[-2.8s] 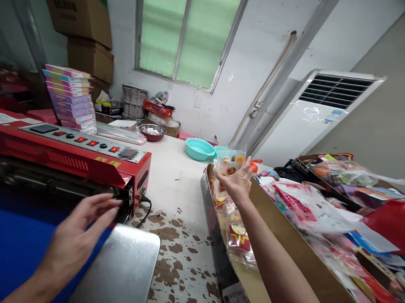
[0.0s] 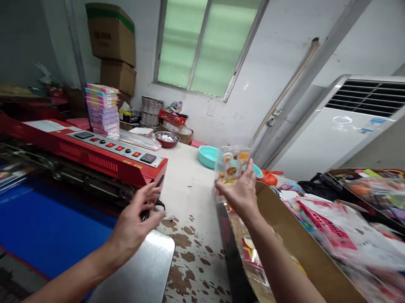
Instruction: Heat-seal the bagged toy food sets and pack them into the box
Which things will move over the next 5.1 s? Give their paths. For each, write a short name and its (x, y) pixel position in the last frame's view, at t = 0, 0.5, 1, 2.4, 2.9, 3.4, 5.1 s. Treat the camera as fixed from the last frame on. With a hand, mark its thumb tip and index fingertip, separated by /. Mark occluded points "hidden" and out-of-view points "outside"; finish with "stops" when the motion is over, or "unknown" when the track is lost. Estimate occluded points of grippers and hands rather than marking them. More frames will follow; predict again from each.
bagged toy food set with red fries carton: (232, 172) (150, 273) (125, 280) hidden hidden outside hidden
bagged toy food set with red fries carton: hidden (231, 196) (231, 196) (235, 188) (241, 170) (153, 267) hidden
left hand: (163, 208)/(154, 184) (156, 237)/(160, 214) (140, 214)/(142, 217) unknown
right hand: (217, 181)/(250, 161) (177, 202)/(185, 178) (155, 214)/(160, 218) (228, 193)/(253, 190) (224, 177)/(255, 162) (182, 208)/(188, 185) (230, 184)/(251, 184)

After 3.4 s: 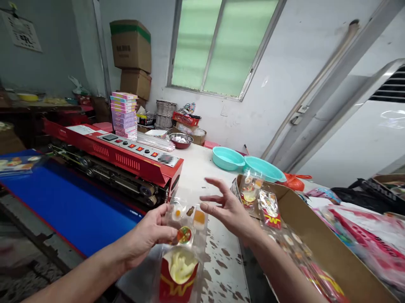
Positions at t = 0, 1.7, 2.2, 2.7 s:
bagged toy food set with red fries carton: (182, 251) hidden hidden (35, 164)
bagged toy food set with red fries carton: (250, 191) (255, 189) (260, 183) (197, 200)
right hand: (201, 206)/(205, 185) (247, 187)/(272, 188) (249, 183)/(278, 183) (189, 212)/(217, 183)

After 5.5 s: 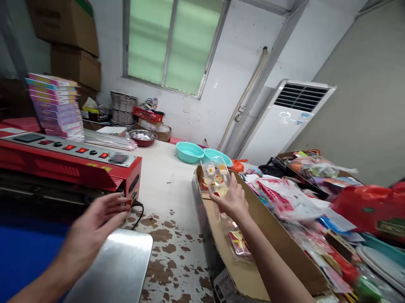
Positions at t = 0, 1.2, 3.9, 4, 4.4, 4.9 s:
bagged toy food set with red fries carton: (218, 182) outside hidden hidden hidden hidden
bagged toy food set with red fries carton: hidden hidden (166, 189) (155, 199) (116, 255) (105, 257)
left hand: (139, 211)/(132, 196) (115, 225)/(115, 207) (155, 202)/(145, 179) (150, 202)/(144, 182) (114, 234)/(122, 213) (109, 216)/(114, 204)
right hand: (213, 194)/(233, 174) (131, 212)/(137, 213) (158, 201)/(180, 167) (149, 209)/(174, 172) (136, 205)/(142, 206) (124, 208)/(133, 210)

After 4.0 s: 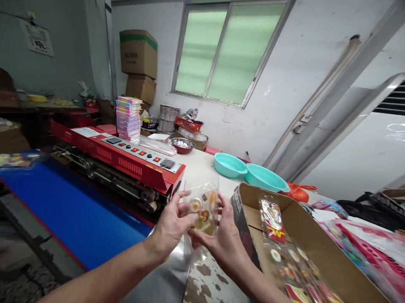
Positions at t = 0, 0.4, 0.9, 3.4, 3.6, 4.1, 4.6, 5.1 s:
bagged toy food set with red fries carton: (203, 214) (168, 260) (157, 256) hidden hidden hidden hidden hidden
bagged toy food set with red fries carton: hidden hidden hidden (277, 222) (223, 215) (178, 282) (155, 281) (140, 282)
left hand: (201, 216)/(192, 192) (168, 237)/(172, 218) (162, 217)/(164, 207) (193, 232)/(182, 208) (225, 225)/(211, 200) (168, 266)/(182, 233) (161, 245)/(166, 227) (150, 245)/(155, 227)
right hand: (197, 223)/(223, 189) (188, 216)/(190, 217) (176, 214)/(181, 218) (267, 238)/(302, 213) (213, 234)/(250, 200) (203, 220)/(204, 218) (191, 217)/(193, 223) (182, 232)/(189, 231)

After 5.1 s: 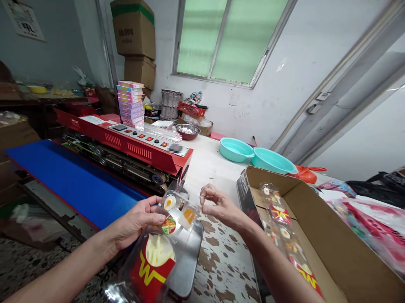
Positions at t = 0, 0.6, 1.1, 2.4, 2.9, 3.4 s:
bagged toy food set with red fries carton: (161, 247) (156, 254) (158, 255) (119, 213) hidden hidden
bagged toy food set with red fries carton: (299, 261) (299, 261) (299, 261) (299, 261) (310, 265) (300, 210)
left hand: (167, 219)/(169, 205) (175, 208)/(166, 184) (170, 194)/(172, 194) (132, 182)/(129, 180) unknown
right hand: (196, 207)/(202, 207) (185, 204)/(188, 206) (185, 205)/(189, 206) (215, 179)/(220, 180) (286, 249)/(298, 242) (285, 222)/(317, 200)

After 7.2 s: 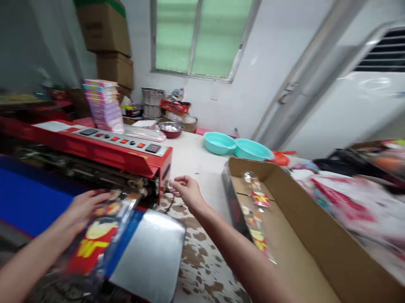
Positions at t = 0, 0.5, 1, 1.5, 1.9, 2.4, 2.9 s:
bagged toy food set with red fries carton: (256, 231) (255, 230) (263, 189) (177, 236) (144, 261) (129, 271) (135, 262)
right hand: (172, 179)/(178, 179) (246, 225)/(257, 214) (250, 197)/(279, 168) (193, 193)/(208, 161) (173, 197)/(179, 200) (156, 205)/(164, 204) (156, 200)/(164, 198)

